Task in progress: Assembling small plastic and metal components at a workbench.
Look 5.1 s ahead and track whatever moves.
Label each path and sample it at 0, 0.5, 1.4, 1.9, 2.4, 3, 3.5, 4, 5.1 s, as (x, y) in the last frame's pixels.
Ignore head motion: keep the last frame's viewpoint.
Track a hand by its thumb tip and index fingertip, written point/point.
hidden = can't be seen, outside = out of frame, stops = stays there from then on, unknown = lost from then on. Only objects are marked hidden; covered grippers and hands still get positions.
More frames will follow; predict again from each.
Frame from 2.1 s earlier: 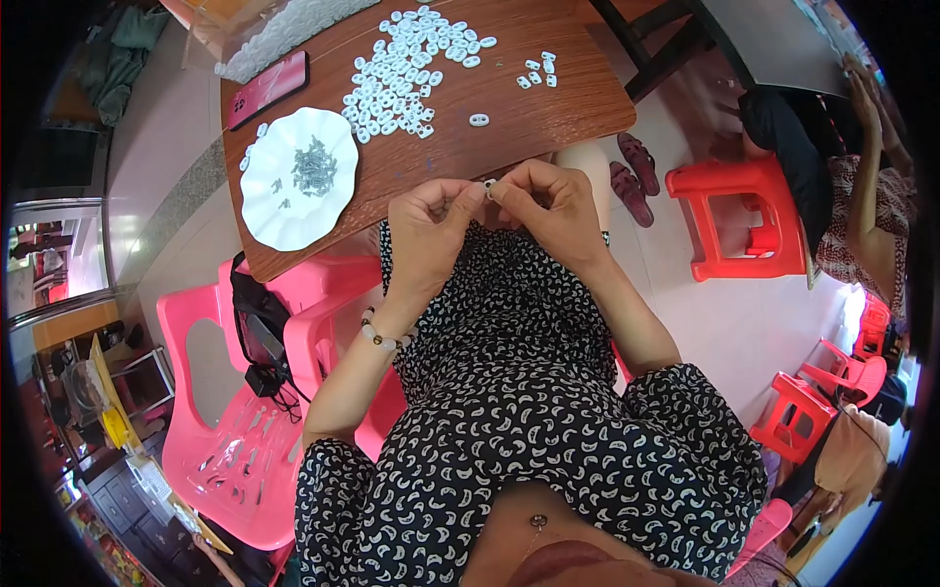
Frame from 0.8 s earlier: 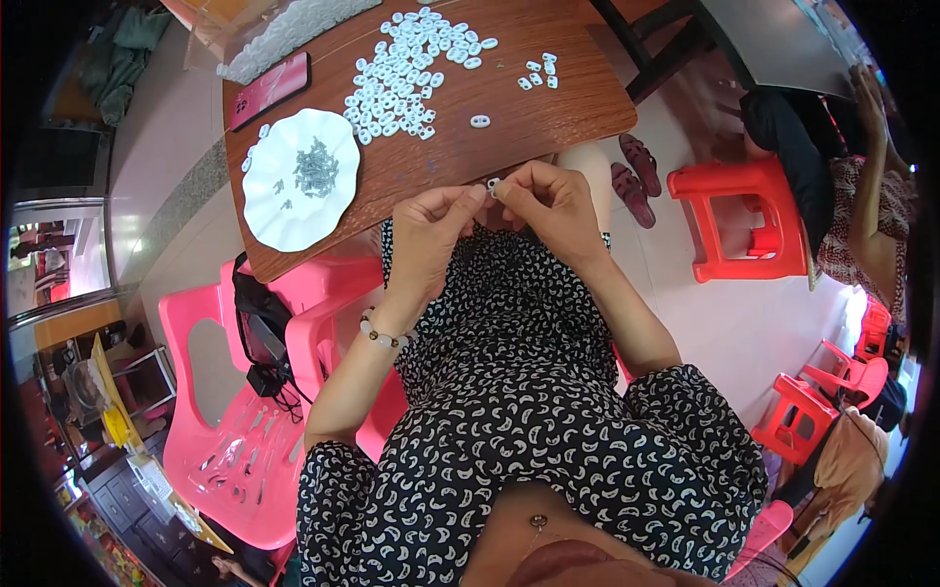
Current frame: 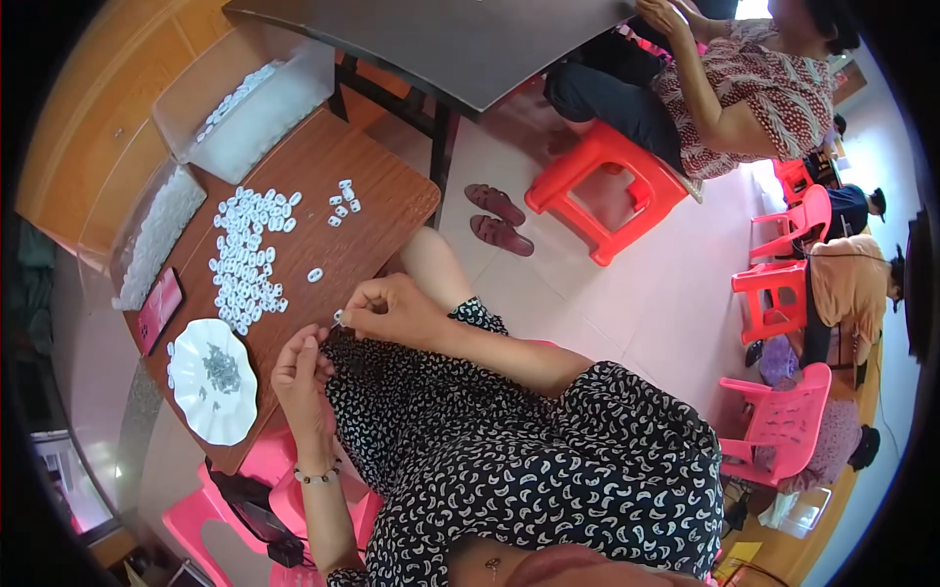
small white plastic insert: (339, 316) (357, 314) (358, 314) (357, 312) (354, 310) (356, 307) (355, 319) stops
white oval plastic shell: hidden hidden (229, 286) (256, 295) (307, 321) (337, 329) (330, 330) (338, 329) (345, 333)
left hand: (309, 338)/(315, 327) (230, 298)/(230, 292) (236, 283)/(224, 289) (254, 300)/(259, 279) (298, 326)/(305, 308) (329, 331)/(338, 324) (320, 334)/(328, 322) (330, 338)/(335, 324) (341, 341)/(342, 326)
right hand: (345, 317)/(353, 324) (363, 312)/(367, 320) (364, 313)/(370, 320) (363, 311)/(366, 317) (362, 306)/(367, 315) (363, 303)/(367, 312) (361, 318)/(370, 324) (361, 324)/(370, 328) (359, 330)/(368, 331)

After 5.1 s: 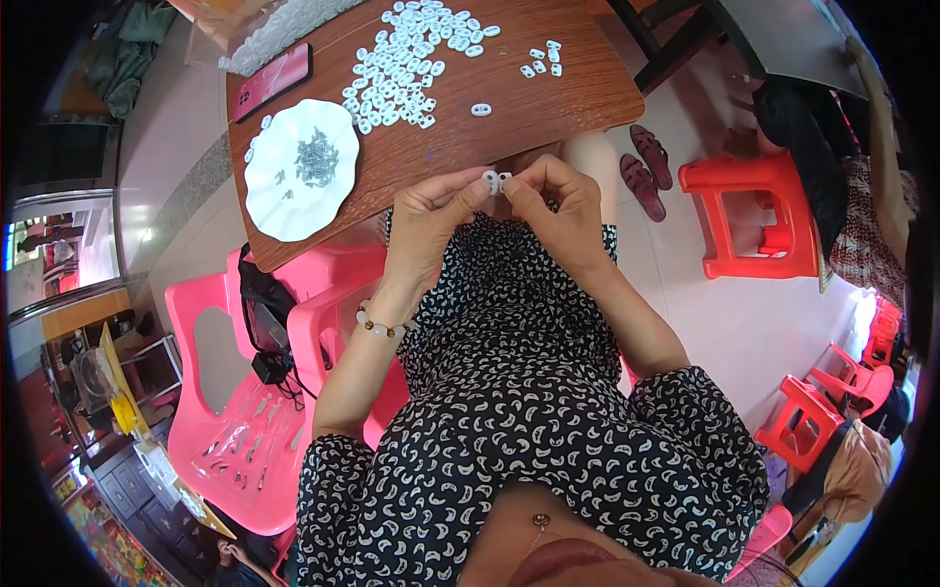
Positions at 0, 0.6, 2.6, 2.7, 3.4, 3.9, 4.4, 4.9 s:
small white plastic insert: (505, 181) (498, 199) (507, 212) (507, 212) (512, 207) hidden hidden hidden
white oval plastic shell: (491, 182) (491, 191) (503, 208) (504, 208) (509, 204) (508, 178) (506, 173) (509, 163)
left hand: (483, 186)/(489, 173) (469, 186)/(487, 188) (487, 202)/(495, 220) (488, 203)/(498, 218) (492, 199)/(502, 215) (486, 172)/(510, 191) (486, 168)/(507, 181) (481, 155)/(502, 174)
right hand: (509, 186)/(516, 193) (497, 206)/(497, 163) (502, 226)/(470, 187) (502, 224)/(470, 188) (502, 217)/(478, 197) (507, 190)/(484, 158) (515, 185)/(484, 140) (510, 174)/(492, 150)

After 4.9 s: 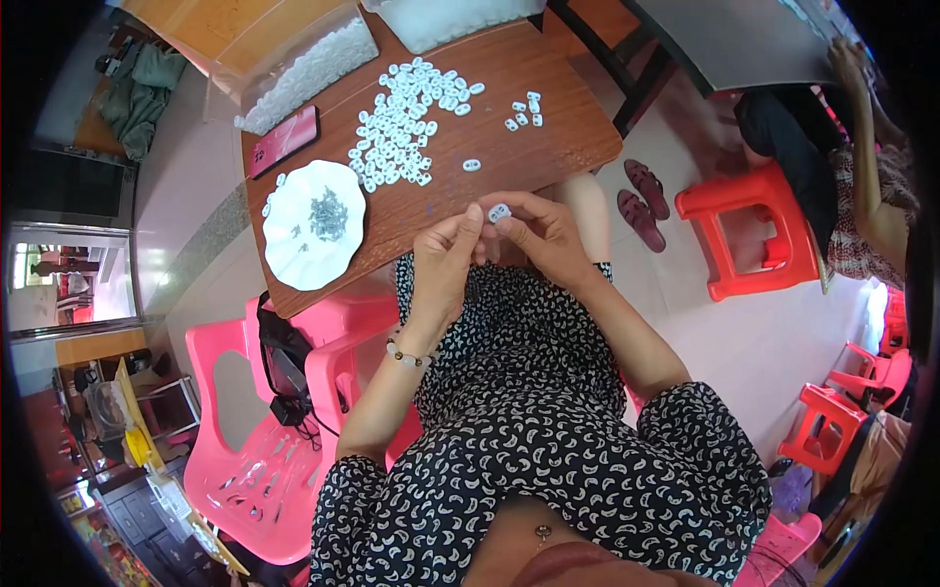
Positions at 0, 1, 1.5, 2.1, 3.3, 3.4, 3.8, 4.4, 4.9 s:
small white plastic insert: hidden hidden hidden hidden (431, 162) (431, 162) (431, 160) (467, 167) hidden
left hand: (473, 208)/(495, 223) (438, 195)/(448, 213) (445, 196)/(453, 214) (443, 198)/(452, 215) (452, 206)/(455, 221) (453, 206)/(455, 220) (450, 202)/(456, 216) (295, 233)/(297, 234) (328, 219)/(321, 213)
right hand: (500, 223)/(484, 202) outside (440, 146)/(444, 141) outside (440, 159)/(438, 151) (440, 160)/(442, 151) (437, 156)/(438, 148) (475, 176)/(473, 159) (461, 206)/(463, 197)

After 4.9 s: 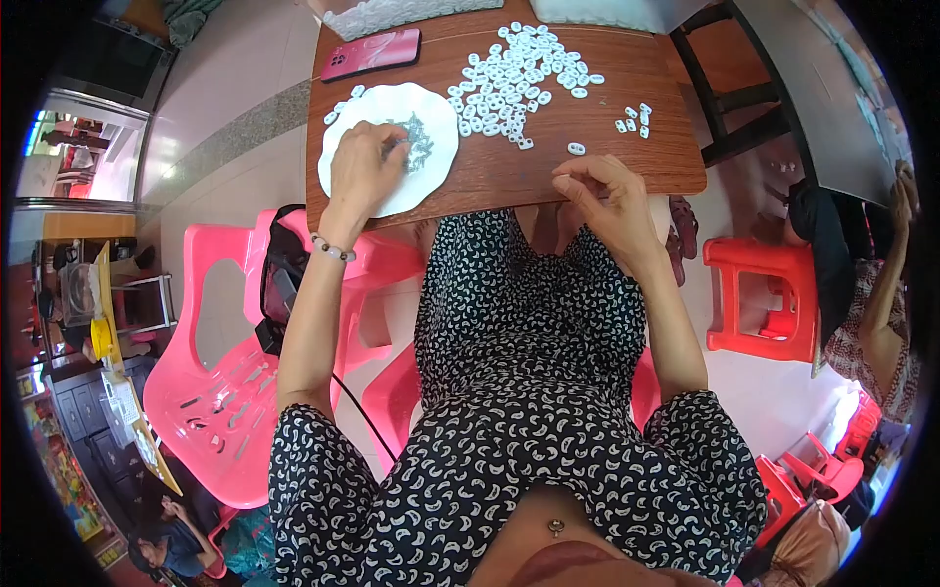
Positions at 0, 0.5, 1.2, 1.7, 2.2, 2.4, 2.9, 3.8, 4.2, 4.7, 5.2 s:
small white plastic insert: hidden hidden (417, 132) (412, 131) (421, 128) (418, 133) (416, 132) hidden hidden (578, 203) (580, 205)
tiny metal spring: hidden (383, 135) (397, 131) (404, 130) (399, 130) (411, 132) (406, 129) hidden hidden (568, 202) (569, 205)
left hand: (405, 147)/(397, 138) (378, 131)/(382, 137) (395, 132)/(402, 138) (399, 131)/(401, 141) (396, 130)/(401, 135) (406, 134)/(409, 138) (400, 129)/(407, 138) (503, 179)/(513, 198) (548, 194)/(557, 203) (562, 201)/(564, 206) (564, 205)/(564, 211)
right hand: (564, 183)/(567, 176) (557, 176)/(555, 167) (421, 136)/(426, 130) (417, 134)/(424, 133) (422, 131)/(429, 130) (422, 136)/(429, 134) (420, 134)/(424, 132) (525, 191)/(527, 184) (574, 202)/(569, 185) (588, 209)/(581, 210) (586, 209)/(586, 216)

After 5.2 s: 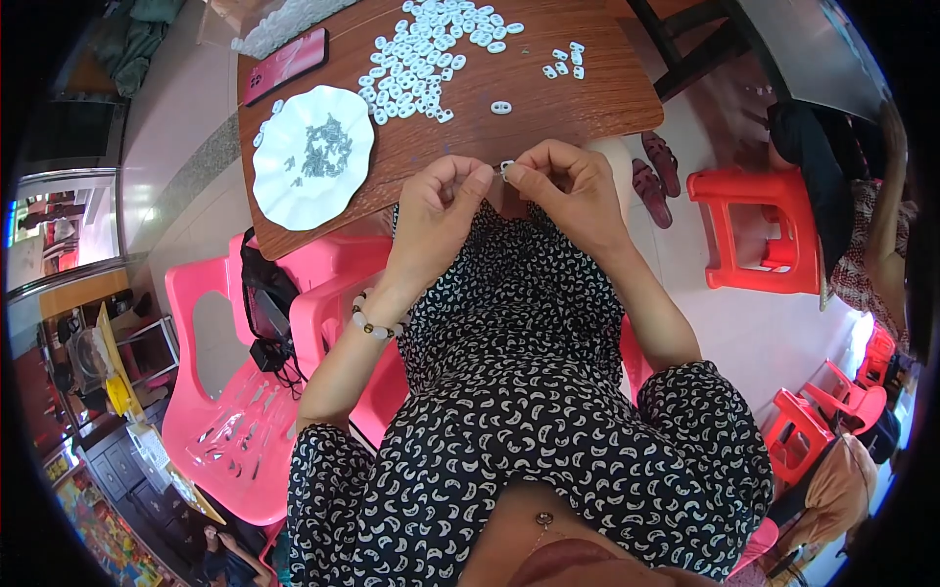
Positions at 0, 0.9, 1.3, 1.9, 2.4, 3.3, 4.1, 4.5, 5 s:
small white plastic insert: (507, 169) (503, 178) (504, 178) (508, 173) (505, 174) (525, 159) stops
tiny metal spring: (495, 172) (497, 180) (498, 179) (497, 176) (497, 176) (513, 160) stops
left hand: (488, 174)/(492, 180) (492, 183)/(494, 187) (492, 182)/(494, 188) (483, 177)/(492, 183) (491, 176)/(498, 178) (465, 154)/(471, 140) (513, 153)/(521, 160) (510, 152)/(520, 167) (484, 152)/(499, 150)
right hand: (512, 173)/(517, 179) (511, 183)/(518, 189) (510, 183)/(515, 191) (514, 174)/(516, 182) (510, 177)/(514, 187) (530, 164)/(532, 173) (536, 163)/(536, 175) (531, 165)/(535, 176) (535, 157)/(537, 170)

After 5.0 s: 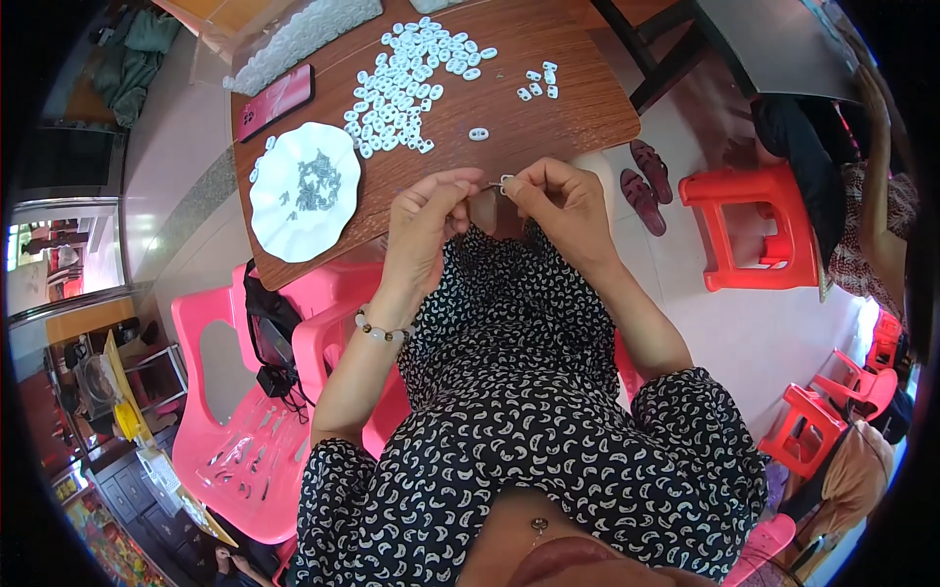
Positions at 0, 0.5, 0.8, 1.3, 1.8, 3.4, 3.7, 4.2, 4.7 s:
small white plastic insert: (507, 183) (515, 179) (516, 178) (522, 173) (496, 196) (492, 202) (490, 203) (493, 228) (490, 231)
tiny metal spring: (493, 185) (504, 181) (505, 179) (510, 172) (483, 195) (483, 202) hidden hidden hidden
white oval plastic shell: hidden hidden hidden (454, 123) (450, 184) (471, 200) (478, 205) (484, 222) (481, 226)
left hand: (462, 181)/(478, 178) (478, 55)/(473, 50) (486, 55)/(479, 48) (439, 121)/(457, 129) (443, 192)/(450, 173) (463, 209)/(470, 191) (472, 211)/(480, 196) (464, 220)/(480, 216) (457, 221)/(476, 228)
right hand: (510, 183)/(515, 195) (520, 180)/(525, 192) (521, 180)/(525, 193) (529, 174)/(531, 186) (502, 198)/(505, 209) (496, 206)/(506, 213) (492, 208)/(503, 214) (489, 239)/(480, 195) (488, 249)/(476, 208)

